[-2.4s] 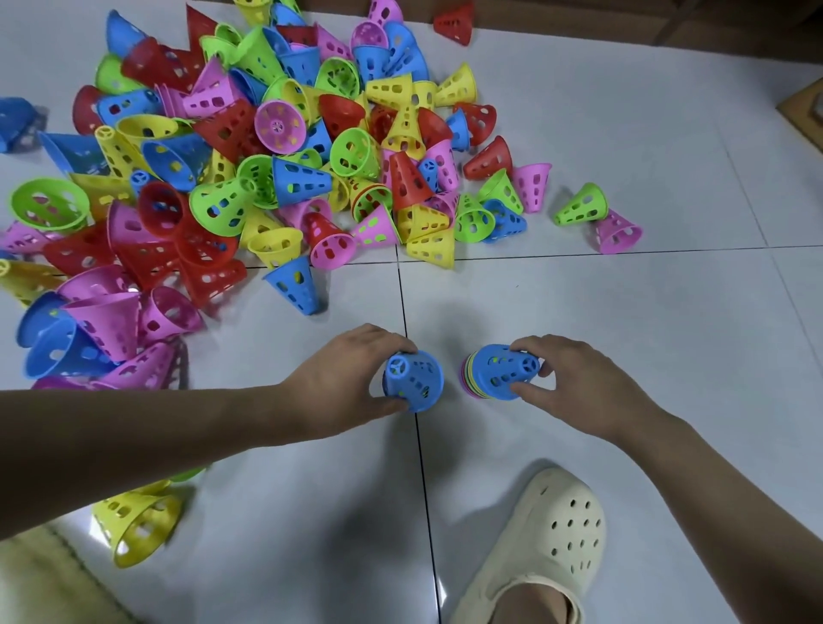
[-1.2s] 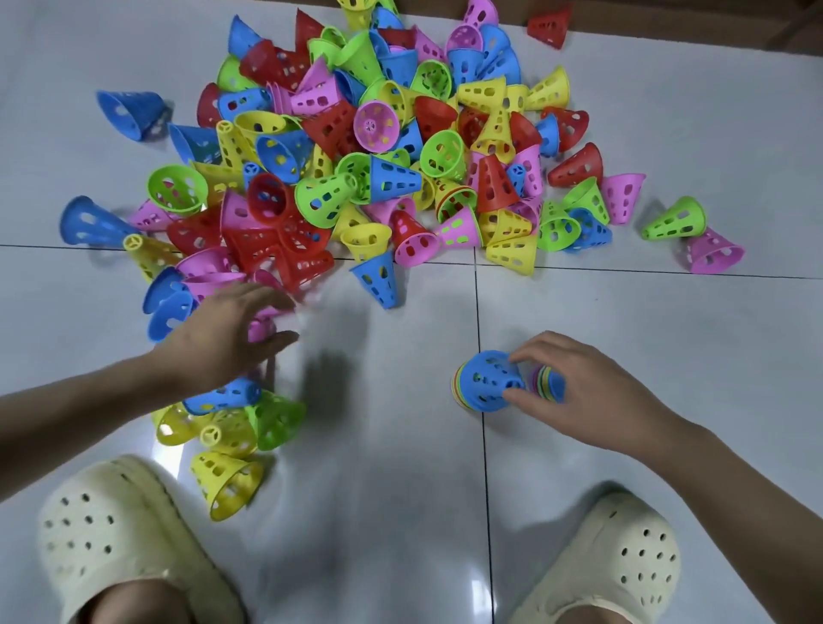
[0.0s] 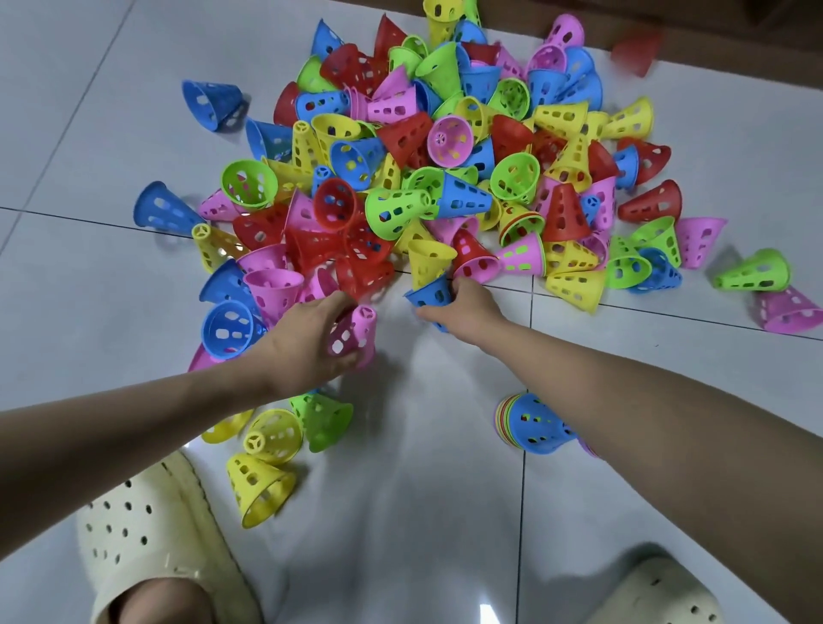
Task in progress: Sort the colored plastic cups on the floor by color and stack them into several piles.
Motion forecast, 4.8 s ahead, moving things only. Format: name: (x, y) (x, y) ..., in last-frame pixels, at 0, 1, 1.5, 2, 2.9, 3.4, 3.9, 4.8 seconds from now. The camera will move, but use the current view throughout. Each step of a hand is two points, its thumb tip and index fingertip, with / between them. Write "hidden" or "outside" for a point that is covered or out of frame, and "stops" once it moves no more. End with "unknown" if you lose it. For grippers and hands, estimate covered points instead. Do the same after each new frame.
pink plastic cup: (352, 335) (554, 429) (549, 425) (549, 425) (549, 425) (549, 425) (549, 425) hidden
blue plastic cup: (432, 297) (721, 429) (679, 444) (648, 442) (640, 439) (640, 439) (640, 439) hidden
yellow plastic cup: (430, 261) (430, 261) (409, 337) (389, 410) (310, 281) (361, 304) (535, 407) (544, 431)
green plastic cup: (321, 419) (321, 419) (321, 419) (321, 419) (302, 413) (429, 418) (728, 438) (656, 445)
left hand: (365, 357)/(354, 320) (551, 451)/(572, 403) (487, 415)/(505, 367) (395, 431)/(383, 390) (317, 303)/(304, 248) (375, 325)/(355, 288) (547, 442)/(562, 374) (477, 393)/(486, 343)
right hand: (418, 312)/(438, 296) (709, 459)/(744, 437) (685, 467)/(699, 436) (641, 437)/(646, 408) (285, 434)/(318, 392) (412, 438)/(426, 410) (696, 456)/(749, 426) (663, 452)/(684, 423)

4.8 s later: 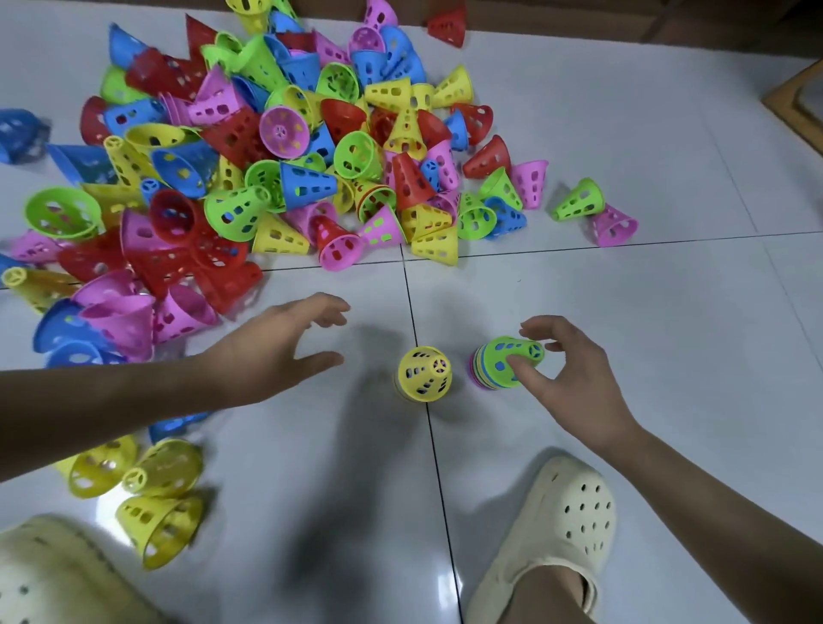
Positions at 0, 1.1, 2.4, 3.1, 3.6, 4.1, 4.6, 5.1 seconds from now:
blue plastic cup: (177, 425) (170, 405) (314, 387) (529, 331) (503, 364) stops
pink plastic cup: (123, 324) (131, 321) (211, 375) (409, 354) (427, 377) stops
pink plastic cup: (184, 313) (184, 313) (232, 352) (193, 368) stops
green plastic cup: (237, 212) (237, 212) (237, 212) (237, 212) (237, 212) (281, 285) (248, 308) (209, 342)
red plastic cup: (229, 286) (229, 286) (229, 286) (229, 286) (229, 286) (229, 286) (289, 315) (314, 333)
left hand: (342, 360)/(346, 313) (145, 351)/(122, 288) (209, 396)/(206, 349) (422, 369)/(404, 337) (441, 396)/(446, 348) (308, 300)/(293, 263) (258, 334)/(237, 287) (225, 370)/(198, 344)
right hand: (514, 364)/(522, 334) (178, 437)/(177, 369) (315, 419)/(302, 378) (526, 348)/(537, 329) (546, 363)/(557, 347) (432, 332)/(436, 330) (289, 316)/(286, 288) (290, 334)/(309, 292)

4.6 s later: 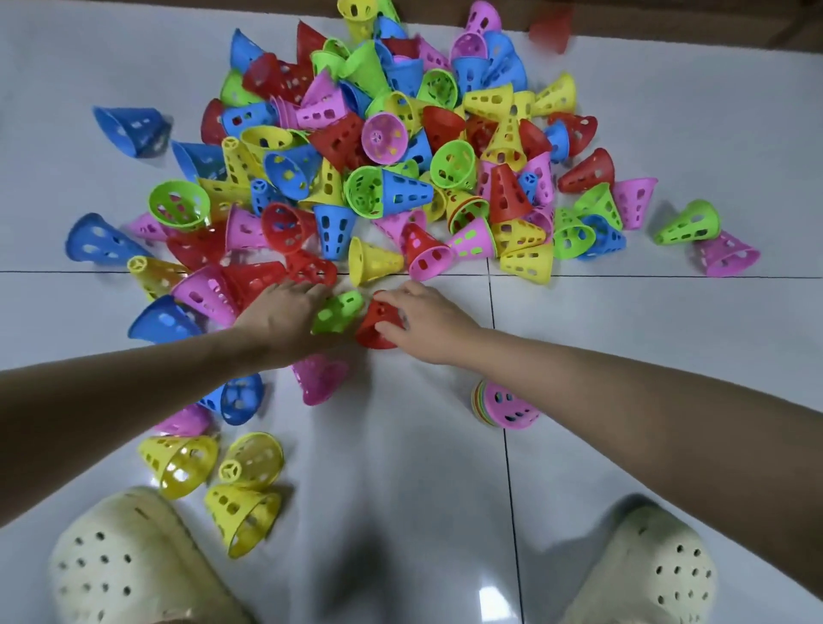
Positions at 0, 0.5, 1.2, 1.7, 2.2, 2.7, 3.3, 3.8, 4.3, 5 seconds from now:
pink plastic cup: (318, 378) (318, 378) (318, 378) (318, 378) (318, 378) (318, 378) (318, 378) (249, 373) (534, 220) (720, 379)
green plastic cup: (338, 313) (294, 343) (395, 352) (514, 389) (526, 402) (506, 399) (506, 399) (506, 399) (506, 399) hidden
red plastic cup: (379, 324) (409, 344) (485, 339) (623, 379) (608, 396) stops
blue plastic cup: (235, 398) (235, 398) (235, 398) hidden hidden hidden (222, 397) (206, 360) (390, 240) (528, 411)
left hand: (347, 340)/(329, 291) (312, 372)/(290, 343) (412, 366)/(393, 351) (517, 414)/(520, 359) (525, 423)/(541, 375) (436, 394)/(452, 338) (215, 410)/(223, 355) (235, 381)/(223, 330) (399, 238)/(376, 185) (544, 422)/(527, 402)
right hand: (379, 325)/(376, 296) (377, 343)/(395, 301) (469, 337)/(478, 321) (625, 386)/(656, 356) (611, 413)/(631, 384) (594, 380)/(609, 344) (283, 386)/(307, 375) (268, 375)/(287, 361) (517, 241)/(537, 178) (697, 381)/(711, 348)

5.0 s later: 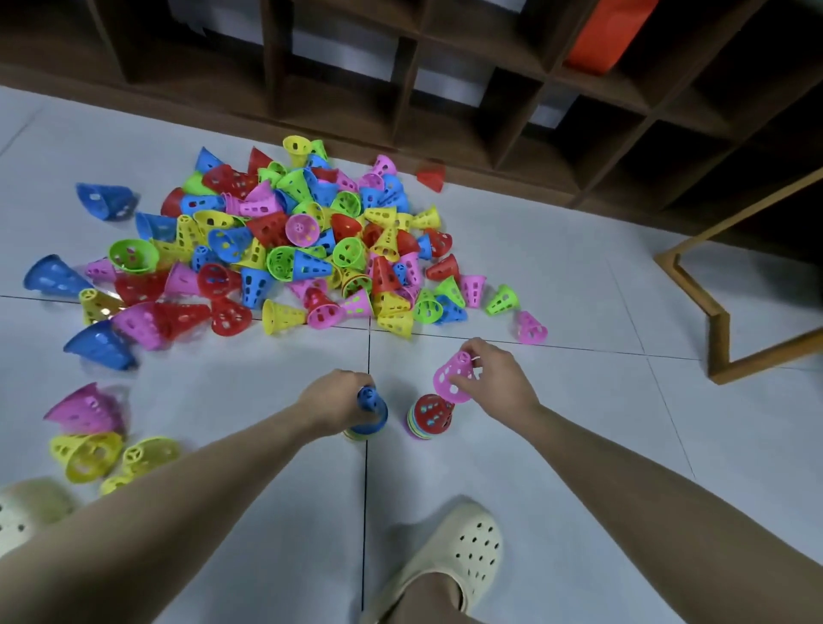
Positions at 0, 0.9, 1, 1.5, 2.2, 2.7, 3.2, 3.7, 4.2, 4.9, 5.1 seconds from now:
pink plastic cup: (454, 376) (425, 403) (422, 406) (422, 406) (422, 406) (422, 406) (422, 406) hidden hidden hidden hidden
pink plastic cup: (85, 410) (85, 410) (85, 410) (96, 413) (147, 388) (322, 361) (361, 406) stops
yellow plastic cup: (150, 455) (150, 455) (150, 455) (148, 454) (209, 383) (380, 350) (437, 402) (434, 410) stops
yellow plastic cup: (87, 455) (87, 455) (87, 455) (87, 455) (87, 455) (87, 455) (87, 455) (87, 455) (87, 455) (146, 427) (154, 410)
yellow plastic cup: (118, 484) (118, 484) (118, 484) (118, 484) (118, 484) (118, 484) (118, 484) (118, 484) (118, 484) (139, 491) (168, 455)
left hand: (375, 414)/(368, 403) (109, 320)/(123, 294) (89, 345)/(109, 318) (77, 441)/(135, 384) (149, 406)/(143, 385) (326, 378)/(320, 357) (359, 417)/(375, 384) (330, 408)/(352, 369) (134, 433)/(186, 372) (139, 439)/(154, 402) (153, 424)/(148, 395)
right hand: (453, 383)/(460, 363) (244, 350)/(251, 339) (224, 369)/(233, 356) (127, 449)/(145, 413) (199, 387)/(206, 361) (376, 354)/(379, 328) (428, 400)/(433, 386) (420, 398)/(423, 378) (228, 398)/(241, 378) (121, 510)/(159, 484) (153, 468)/(177, 451)

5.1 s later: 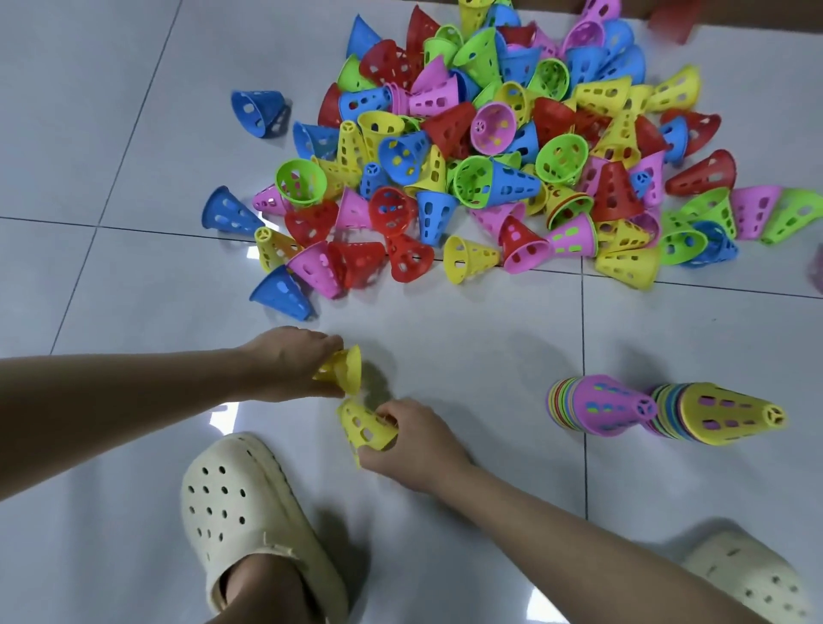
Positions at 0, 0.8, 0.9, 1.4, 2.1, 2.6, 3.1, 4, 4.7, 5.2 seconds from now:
yellow plastic cup: (341, 369) (559, 289) (608, 328) (614, 404) (603, 405) (601, 405) (601, 405) (601, 405) hidden hidden
yellow plastic cup: (365, 428) (688, 307) (762, 321) (789, 398) (715, 413) (717, 414) (717, 414) (717, 414) hidden hidden
yellow plastic cup: (469, 260) (469, 260) (469, 260) (469, 260) (469, 260) (469, 260) (473, 266) (632, 317) (603, 402) (597, 408)
yellow plastic cup: (628, 266) (628, 266) (628, 266) (628, 266) (628, 266) (628, 266) (630, 280) (769, 294) (731, 413) (722, 413)
left hand: (346, 391)/(334, 354) (586, 322)/(574, 271) (645, 367)/(636, 299) (638, 427)/(641, 380) (642, 431)/(654, 372) (478, 257)/(481, 211) (481, 286)/(467, 244) (660, 369)/(652, 315) (627, 441)/(647, 371) (563, 319)/(563, 260)
right hand: (358, 452)/(374, 425) (704, 344)/(695, 294) (778, 358)/(787, 312) (812, 437)/outside (765, 437)/(769, 388) (684, 300)/(686, 271) (636, 282)/(644, 255) (785, 291)/(766, 309) (747, 433)/(778, 397) (734, 362)/(750, 330)

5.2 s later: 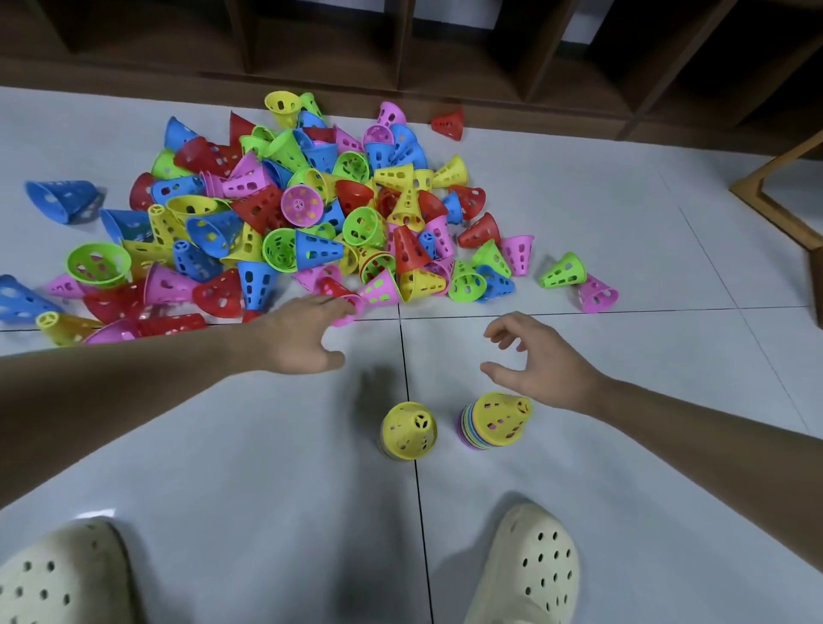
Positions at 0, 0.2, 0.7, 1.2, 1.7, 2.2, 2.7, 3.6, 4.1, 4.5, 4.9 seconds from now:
red plastic cup: (334, 291) (334, 291) (334, 291) (340, 313) (341, 364) (351, 354) (347, 334) (400, 410) (410, 431) stops
yellow plastic cup: (420, 284) (420, 284) (420, 284) (415, 285) (411, 331) (429, 333) (454, 338) (523, 411) (494, 423) stops
pink plastic cup: (347, 310) (347, 310) (347, 310) (344, 317) (352, 364) (363, 351) (370, 350) (383, 348) stops
pink plastic cup: (316, 277) (316, 277) (316, 277) (316, 277) (316, 277) (316, 277) (316, 277) (316, 277) (316, 277) (316, 277) (281, 323)
left hand: (344, 358)/(353, 307) (331, 329)/(340, 278) (313, 313)/(339, 265) (324, 310)/(357, 289) (339, 368)/(355, 331) (353, 365)/(337, 335) (343, 344)/(328, 330) (401, 410)/(386, 388) (399, 383)/(391, 366) (284, 301)/(264, 285) (296, 309)/(265, 336)
right hand: (483, 370)/(488, 343) (469, 336)/(471, 315) (438, 305)/(435, 284) (420, 300)/(420, 264) (430, 339)/(411, 307) (422, 349)/(433, 335) (446, 340)/(450, 331) (523, 423)/(532, 405) (505, 402)/(517, 375) (423, 350)/(428, 332) (385, 344)/(385, 309)

